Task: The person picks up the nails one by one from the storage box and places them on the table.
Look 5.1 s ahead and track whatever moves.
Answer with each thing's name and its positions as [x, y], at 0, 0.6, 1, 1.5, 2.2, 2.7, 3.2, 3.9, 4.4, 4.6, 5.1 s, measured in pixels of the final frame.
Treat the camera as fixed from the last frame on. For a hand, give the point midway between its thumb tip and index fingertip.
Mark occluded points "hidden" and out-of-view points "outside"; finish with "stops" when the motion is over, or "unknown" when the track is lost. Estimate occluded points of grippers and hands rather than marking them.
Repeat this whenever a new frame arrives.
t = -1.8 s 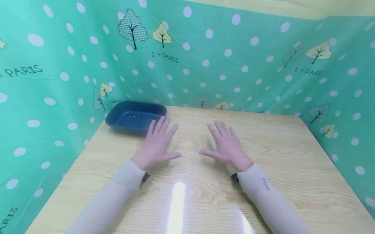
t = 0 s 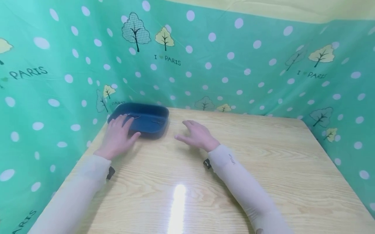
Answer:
dark blue storage box: [139, 120] [139, 120] [139, 120] [140, 120] [139, 120] [140, 120] [140, 120] [142, 120] [145, 121] [146, 121] [148, 121]
left hand: [132, 126] [120, 118] [115, 117] [110, 116] [103, 118] [104, 118] [105, 120] [108, 121] [111, 122] [111, 123] [115, 124]
right hand: [177, 129] [173, 126] [169, 124] [167, 122] [163, 123] [163, 121] [163, 121] [166, 121] [168, 120] [169, 120] [172, 120]

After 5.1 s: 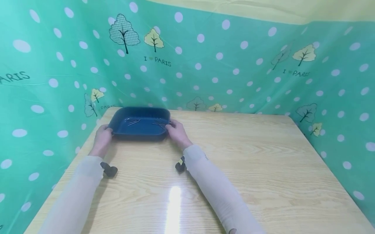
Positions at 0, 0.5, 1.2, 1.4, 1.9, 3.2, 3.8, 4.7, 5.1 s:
dark blue storage box: [139, 124] [142, 124] [146, 124] [147, 124] [149, 124] [155, 124] [159, 124] [164, 125] [165, 125]
left hand: [105, 127] [107, 128] [112, 128] [112, 128] [115, 128] [122, 128] [126, 128] [131, 128] [133, 129]
right hand: [164, 121] [167, 122] [171, 122] [172, 122] [174, 122] [181, 123] [184, 124] [188, 124] [190, 124]

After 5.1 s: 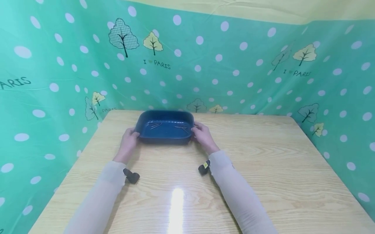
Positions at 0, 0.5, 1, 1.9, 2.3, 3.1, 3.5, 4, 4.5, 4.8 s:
dark blue storage box: [165, 127] [167, 127] [169, 127] [172, 128] [174, 128] [176, 128] [176, 128] [178, 128] stops
left hand: [133, 131] [135, 131] [137, 131] [141, 131] [143, 132] [145, 132] [146, 133] [147, 133] stops
right hand: [190, 125] [192, 126] [195, 126] [198, 126] [199, 127] [201, 127] [202, 127] [203, 127] stops

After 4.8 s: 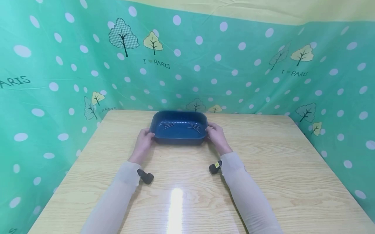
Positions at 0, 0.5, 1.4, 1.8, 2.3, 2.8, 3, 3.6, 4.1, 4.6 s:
dark blue storage box: [179, 128] [181, 128] [183, 128] [184, 128] [186, 128] [186, 128] [187, 128] [189, 128] stops
left hand: [149, 132] [150, 132] [153, 132] [155, 132] [156, 132] [157, 132] [158, 132] [160, 133] stops
right hand: [205, 126] [206, 126] [208, 127] [209, 126] [211, 127] [212, 127] [213, 127] [215, 128] stops

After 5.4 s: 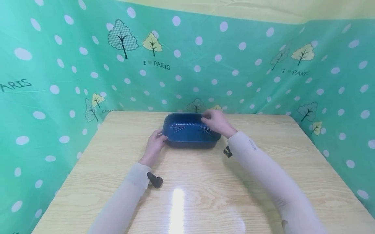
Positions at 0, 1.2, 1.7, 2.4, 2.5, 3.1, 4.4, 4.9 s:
right hand: [200, 117] [176, 124] [176, 127] [177, 130] [177, 131] [177, 128] [206, 119] [218, 121]

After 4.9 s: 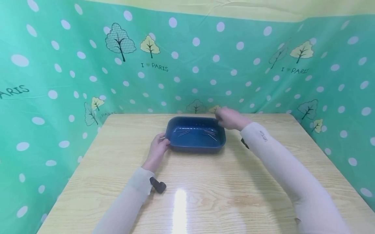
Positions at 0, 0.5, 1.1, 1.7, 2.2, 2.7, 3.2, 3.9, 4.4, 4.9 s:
thin metal nail: [217, 120] [225, 123] [231, 126] [233, 133] [233, 135] [234, 136] [234, 135] [234, 136] [234, 136] hidden
right hand: [217, 122] [225, 124] [231, 128] [231, 134] [230, 136] [230, 137] [231, 135] [229, 125] [219, 120] [205, 119]

